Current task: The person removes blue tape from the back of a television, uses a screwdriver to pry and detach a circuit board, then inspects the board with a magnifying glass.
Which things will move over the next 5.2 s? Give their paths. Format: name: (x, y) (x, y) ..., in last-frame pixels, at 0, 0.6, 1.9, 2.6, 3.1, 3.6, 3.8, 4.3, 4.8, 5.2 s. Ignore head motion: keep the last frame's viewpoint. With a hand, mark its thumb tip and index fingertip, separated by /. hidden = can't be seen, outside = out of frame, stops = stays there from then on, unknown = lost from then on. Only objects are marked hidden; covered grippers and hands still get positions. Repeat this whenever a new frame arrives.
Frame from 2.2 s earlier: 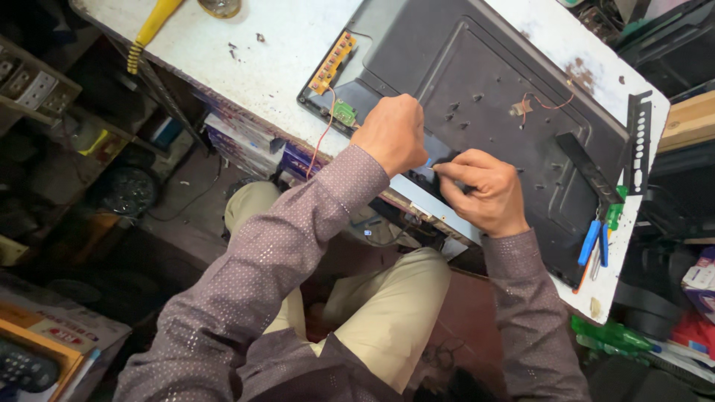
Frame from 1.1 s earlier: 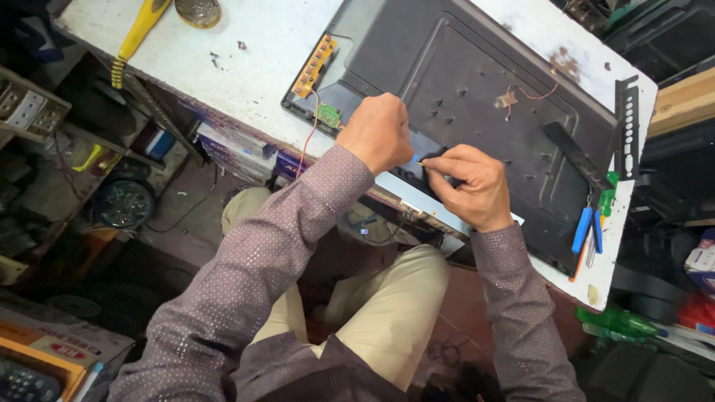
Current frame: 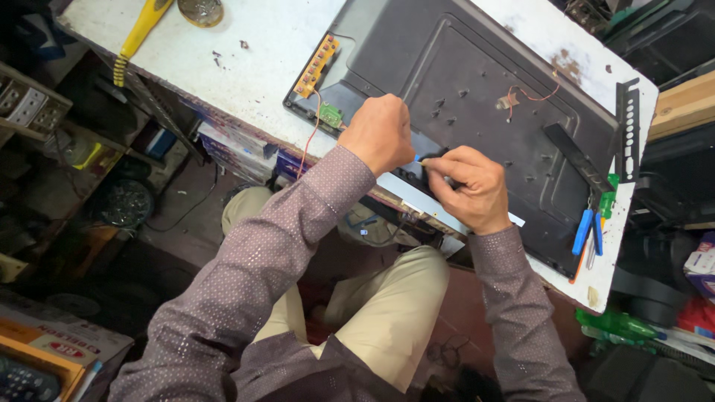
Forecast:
left hand: (402, 135)/(398, 136) (400, 138)/(398, 139) (405, 148)/(402, 149) (408, 149)/(404, 148) (405, 152)/(402, 150) (406, 146)/(402, 145) (407, 146)/(403, 145) (406, 144)/(404, 144) (405, 142)/(402, 142) (405, 138)/(402, 139)

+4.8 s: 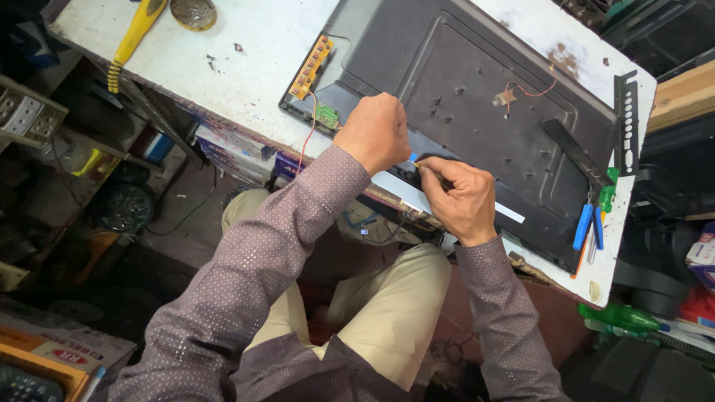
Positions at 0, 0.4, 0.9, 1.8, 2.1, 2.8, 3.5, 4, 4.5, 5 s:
small yellow screwdriver: (421, 166) (421, 166) (421, 164) (436, 172) (438, 172) (446, 167) (448, 166) (440, 151) (461, 157) (450, 146)
piece of blue tape: (412, 156) (412, 155) (413, 153) (412, 151) (413, 152) (403, 138) (391, 121) (262, 148) (152, 171) (180, 195)
left hand: (398, 143)/(395, 143) (398, 139)/(395, 139) (398, 140)/(395, 140) (399, 130)/(395, 132) (399, 134)/(394, 137) (414, 155)/(402, 161) (384, 119)/(380, 116) (214, 98)/(200, 94) (164, 180)/(148, 165) (169, 198)/(167, 181)
right hand: (425, 168)/(423, 161) (426, 167)/(424, 160) (423, 163)/(423, 156) (425, 163)/(425, 156) (427, 162)/(427, 156) (439, 156)/(439, 153) (441, 153)/(441, 152) (444, 149)/(440, 141) (452, 152)/(455, 135) (459, 139)/(468, 142)

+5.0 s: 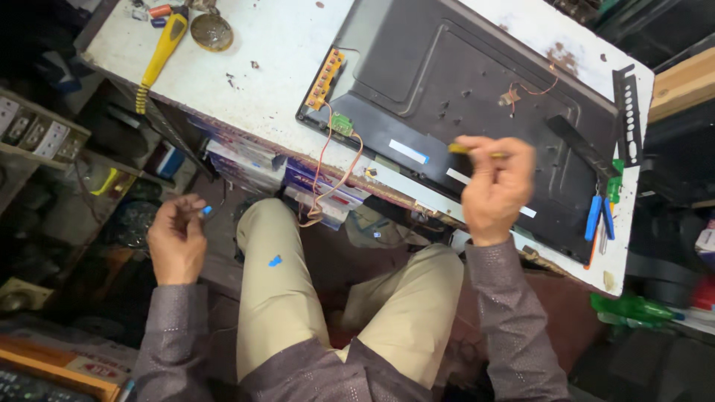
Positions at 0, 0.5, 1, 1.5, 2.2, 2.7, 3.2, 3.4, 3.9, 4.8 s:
small yellow screwdriver: (471, 151) (452, 158) (537, 257) (547, 271) (567, 254) (555, 270) (543, 275) (533, 278) (531, 284) (521, 264)
long green circuit board with white back: (428, 200) (428, 200) (432, 205) (436, 209) (446, 193) (441, 205) (429, 210) stops
piece of blue tape: (207, 210) (164, 232) hidden hidden hidden hidden hidden hidden hidden hidden
left hand: (196, 214)/(193, 197) (202, 232)/(196, 228) (340, 217)/(353, 199) (371, 199)/(383, 162) (385, 156)/(388, 151) (381, 175)/(389, 163) (492, 262)/(513, 239) (495, 257)/(511, 240) (485, 256)/(510, 241) (478, 258)/(505, 242)
right hand: (481, 144)/(490, 146) (461, 151)/(474, 152) (507, 248)/(518, 237) (518, 259)/(540, 244) (540, 237)/(546, 230) (529, 251)/(534, 245) (525, 258)/(534, 248) (531, 270)/(526, 250) (531, 267)/(529, 253) (513, 257)/(525, 253)

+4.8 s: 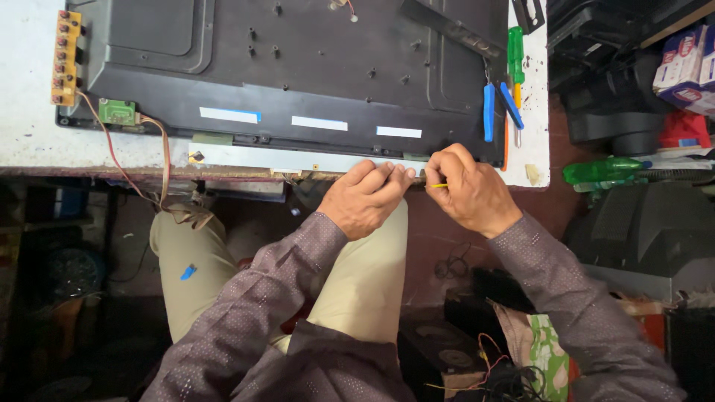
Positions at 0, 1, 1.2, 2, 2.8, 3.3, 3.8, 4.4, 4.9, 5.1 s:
small yellow screwdriver: (439, 185) (511, 232) (495, 238) (450, 190) (308, 194) (267, 202) (261, 204) (275, 210) (290, 212) (295, 212)
long green circuit board with white back: (313, 163) (306, 167) (302, 165) (305, 171) (280, 171) (278, 173) (289, 176) (293, 179) (294, 184) (298, 182)
left hand: (390, 196)/(410, 168) (377, 206)/(400, 174) (326, 205)/(349, 170) (157, 188)/(132, 133) (174, 177)/(175, 164) (166, 184)/(173, 162) (178, 182)/(179, 163) (174, 195)/(178, 163) (185, 197)/(189, 169) (180, 201)/(190, 173)
right hand: (429, 180)/(438, 172) (486, 214)/(489, 208) (479, 223)/(476, 210) (413, 188)/(425, 159) (280, 186)/(281, 174) (244, 196)/(245, 188) (239, 195)/(240, 188) (252, 199)/(253, 191) (269, 201)/(271, 195) (274, 201)/(275, 193)

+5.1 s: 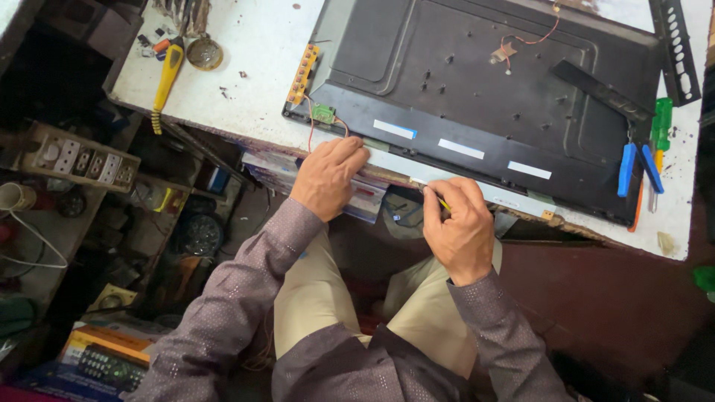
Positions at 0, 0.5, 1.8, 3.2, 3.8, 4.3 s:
small yellow screwdriver: (445, 204) (456, 210) (590, 211) (586, 193) (580, 181) (581, 186)
long green circuit board with white back: (452, 181) (449, 183) (454, 157) (464, 148) (466, 151) (462, 161)
left hand: (348, 178)/(365, 156) (318, 173)/(304, 176) (372, 131)/(373, 125) (386, 117)/(383, 112) (428, 133)/(379, 106) (425, 143)/(374, 112)
right hand: (429, 191)/(431, 185) (437, 196)/(441, 188) (556, 193)/(560, 186) (558, 171)/(569, 176) (528, 166)/(577, 172) (530, 174)/(574, 178)

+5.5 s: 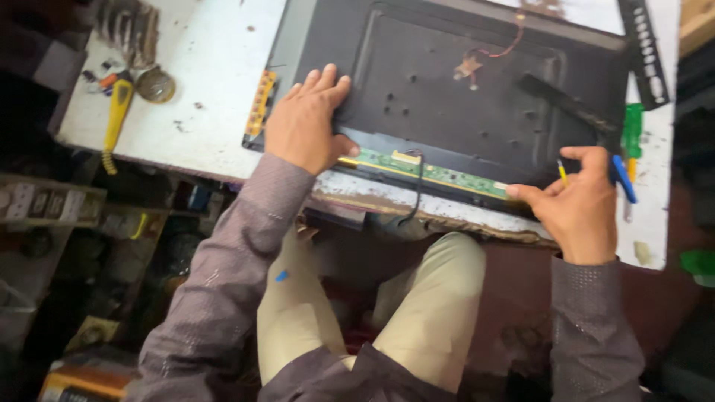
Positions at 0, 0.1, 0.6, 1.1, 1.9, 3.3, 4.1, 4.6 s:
small yellow screwdriver: (562, 171) (559, 169) (534, 164) (536, 172) (550, 182) (337, 197) (426, 233) (482, 256)
long green circuit board with white back: (430, 174) (430, 172) (421, 170) (417, 169) (412, 168) (412, 166) (400, 172) (400, 172)
left hand: (353, 153)/(343, 76) (355, 149)/(344, 75) (371, 165)/(331, 72) (367, 168)/(323, 72) (328, 152)/(322, 81) (229, 228)/(217, 214) (249, 256)/(236, 258) (251, 334)/(245, 342)
right hand: (514, 187)/(572, 154) (512, 188)/(565, 155) (485, 183)/(564, 141) (487, 181)/(560, 142) (501, 190)/(555, 160) (342, 194)/(301, 147) (498, 174)/(520, 179) (476, 223)/(467, 194)

